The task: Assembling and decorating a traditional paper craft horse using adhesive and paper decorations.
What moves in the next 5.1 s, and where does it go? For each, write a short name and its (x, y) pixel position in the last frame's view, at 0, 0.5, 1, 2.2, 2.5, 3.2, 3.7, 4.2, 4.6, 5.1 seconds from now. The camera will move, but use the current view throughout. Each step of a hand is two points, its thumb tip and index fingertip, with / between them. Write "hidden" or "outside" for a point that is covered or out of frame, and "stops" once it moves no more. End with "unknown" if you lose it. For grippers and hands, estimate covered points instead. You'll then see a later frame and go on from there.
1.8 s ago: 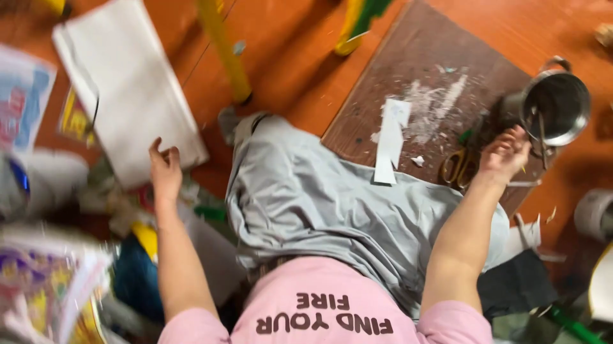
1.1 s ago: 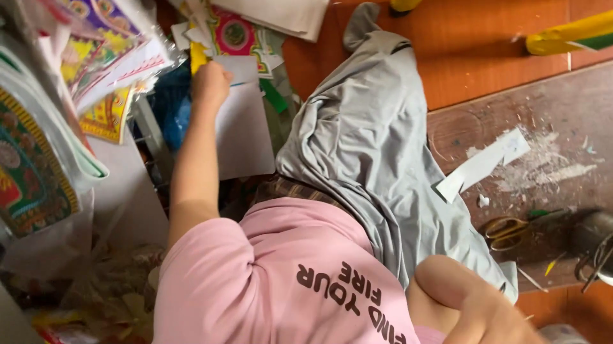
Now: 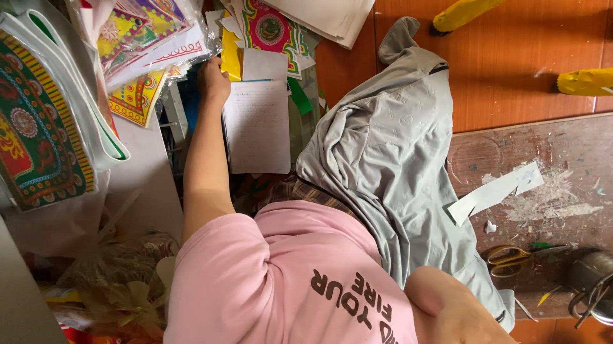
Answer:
left hand: (226, 72)/(220, 61) (226, 60)/(218, 52) outside outside outside outside (340, 15)/(335, 7) (351, 8)/(332, 3) (330, 22)/(325, 13) (320, 34)/(317, 32)

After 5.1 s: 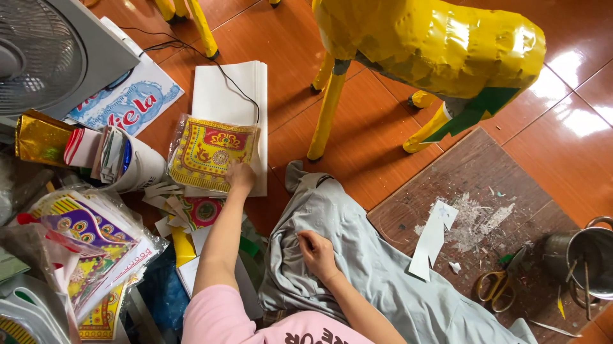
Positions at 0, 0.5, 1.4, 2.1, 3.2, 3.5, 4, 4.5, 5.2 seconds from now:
clear plastic packet of paper decorations: (215, 153) (216, 153) (214, 151) (215, 149) (219, 153) (226, 162) (236, 161) (242, 159) (239, 150)
left hand: (248, 168)/(246, 168) (251, 168)/(247, 156) (251, 161)/(251, 148) (247, 160)/(243, 159) (247, 164)/(245, 161) (261, 191)/(261, 181) (269, 192)/(265, 180) (250, 174)/(245, 162) (262, 193)/(230, 188)
right hand: (301, 238)/(300, 234) (300, 240)/(300, 236) (301, 235)/(302, 231) (303, 232)/(302, 229) (298, 221)/(294, 215) (267, 186)/(266, 183) (272, 177)/(270, 185) (282, 183)/(281, 185) (270, 177)/(266, 172)

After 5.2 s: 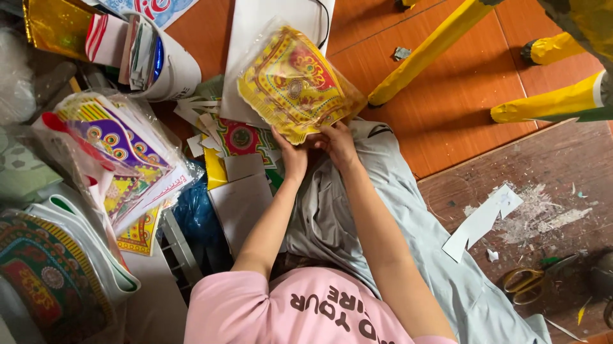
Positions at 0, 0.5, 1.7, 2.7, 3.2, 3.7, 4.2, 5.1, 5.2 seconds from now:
clear plastic packet of paper decorations: (292, 84) (297, 81) (304, 86) (304, 89) (305, 91) (306, 92) (301, 95) (301, 92) (301, 87)
left hand: (306, 140)/(273, 126) (281, 118)/(275, 114) (276, 102)/(267, 92) (275, 95)/(272, 84) (278, 105)/(269, 95) (280, 99)/(273, 92) (268, 95)/(263, 85) (269, 89)/(268, 88) (270, 89)/(266, 87)
right hand: (321, 125)/(317, 117) (320, 127)/(313, 126) (323, 133)/(316, 135) (324, 133)/(318, 133) (326, 132)/(318, 132) (328, 136)/(321, 139) (323, 142)/(316, 144) stops

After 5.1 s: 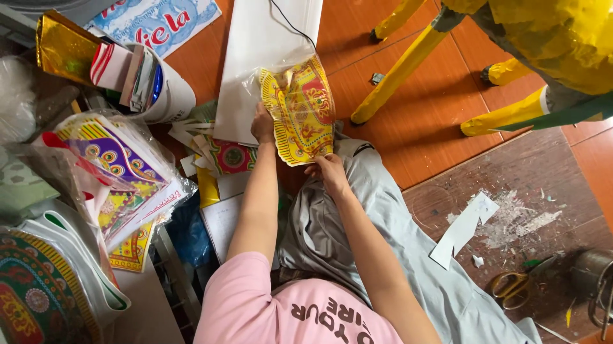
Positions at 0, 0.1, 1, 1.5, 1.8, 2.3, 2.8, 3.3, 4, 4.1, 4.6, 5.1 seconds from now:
clear plastic packet of paper decorations: (295, 107) (295, 102) (282, 105) (291, 112) (297, 108) (316, 112) (373, 140) (432, 215) (411, 198) (411, 199) (401, 204) (403, 204)
rectangular yellow and red saddle decoration: hidden hidden (305, 155) (429, 213) (508, 222) (490, 217) (514, 232) stops
left hand: (264, 105)/(263, 103) (265, 105)/(261, 103) (249, 111)/(246, 114) (259, 122)/(246, 114) (271, 128)/(259, 124) (288, 130)/(284, 117) (331, 103)/(334, 98) (450, 201)/(455, 159) (391, 205)/(387, 201) (390, 203)/(385, 199) (400, 214)/(397, 210) (411, 168)/(410, 152)
right hand: (315, 154)/(309, 156) (315, 152)/(309, 154) (329, 180)/(323, 182) (480, 273)/(476, 266) (519, 274)/(529, 253) (512, 264)/(551, 269) (469, 218)/(495, 196) (415, 224)/(417, 211) (420, 224)/(422, 220) (417, 220)/(420, 216) (408, 195)/(418, 195) (425, 199)/(427, 201)

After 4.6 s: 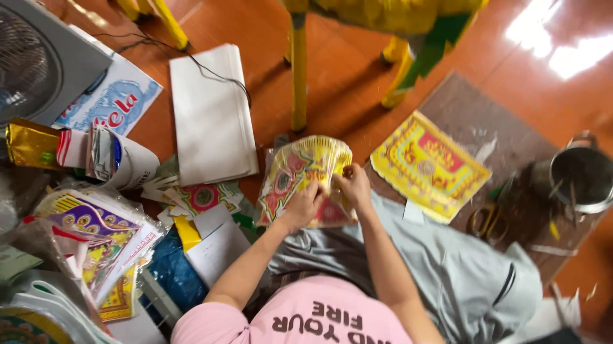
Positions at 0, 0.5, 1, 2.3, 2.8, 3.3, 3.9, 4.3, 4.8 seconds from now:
clear plastic packet of paper decorations: (306, 182) (314, 182) (326, 189) (192, 121) stops
thin wooden glue brush: (556, 188) (556, 188) (556, 188) (556, 188) (556, 188) (552, 188) (547, 188) (550, 180) (434, 196)
left hand: (324, 192)/(322, 190) (320, 150)/(315, 138) (307, 150)/(312, 142) (312, 127)/(318, 129) (371, 162)/(371, 159) (369, 160)/(367, 161) (370, 162)/(364, 162) (363, 161)/(359, 160) (363, 166)/(357, 165)
right hand: (335, 174)/(346, 171) (349, 171)/(354, 172) (376, 169)/(371, 157) outside outside (548, 181)/(549, 193) (532, 204)/(542, 197) (534, 204)/(528, 200) (461, 210)/(458, 203)

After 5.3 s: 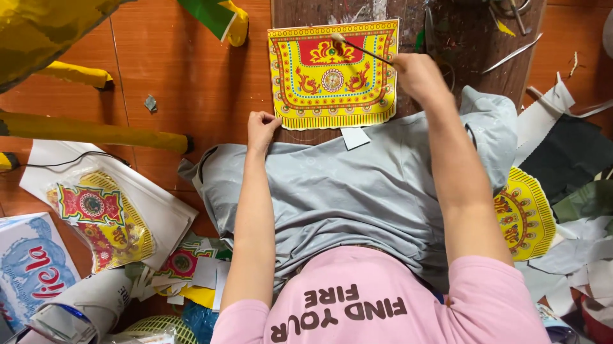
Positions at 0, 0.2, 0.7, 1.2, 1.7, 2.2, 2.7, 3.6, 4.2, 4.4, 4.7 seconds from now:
thin wooden glue brush: (366, 52) (368, 109) (452, 13) outside stops
gray-green paper scrap: hidden hidden hidden hidden hidden outside outside (340, 79) (345, 77) stops
left hand: (281, 119)/(275, 123) (280, 120)/(274, 123) (280, 120)/(274, 121) (272, 120)/(267, 123) (273, 116)/(267, 118) (273, 118)/(268, 119) (281, 106)/(264, 90) (336, 60)/(334, 54) (351, 66)/(351, 39) (354, 69)/(351, 38) (353, 62)/(355, 33)
right hand: (395, 69)/(390, 66) (403, 97)/(399, 92) (439, 26)/(438, 28) (503, 32)/(498, 30) outside outside (529, 70)/(542, 62) (345, 100)/(343, 93) (347, 98)/(351, 93) (349, 102)/(359, 89) (328, 146)/(338, 113)

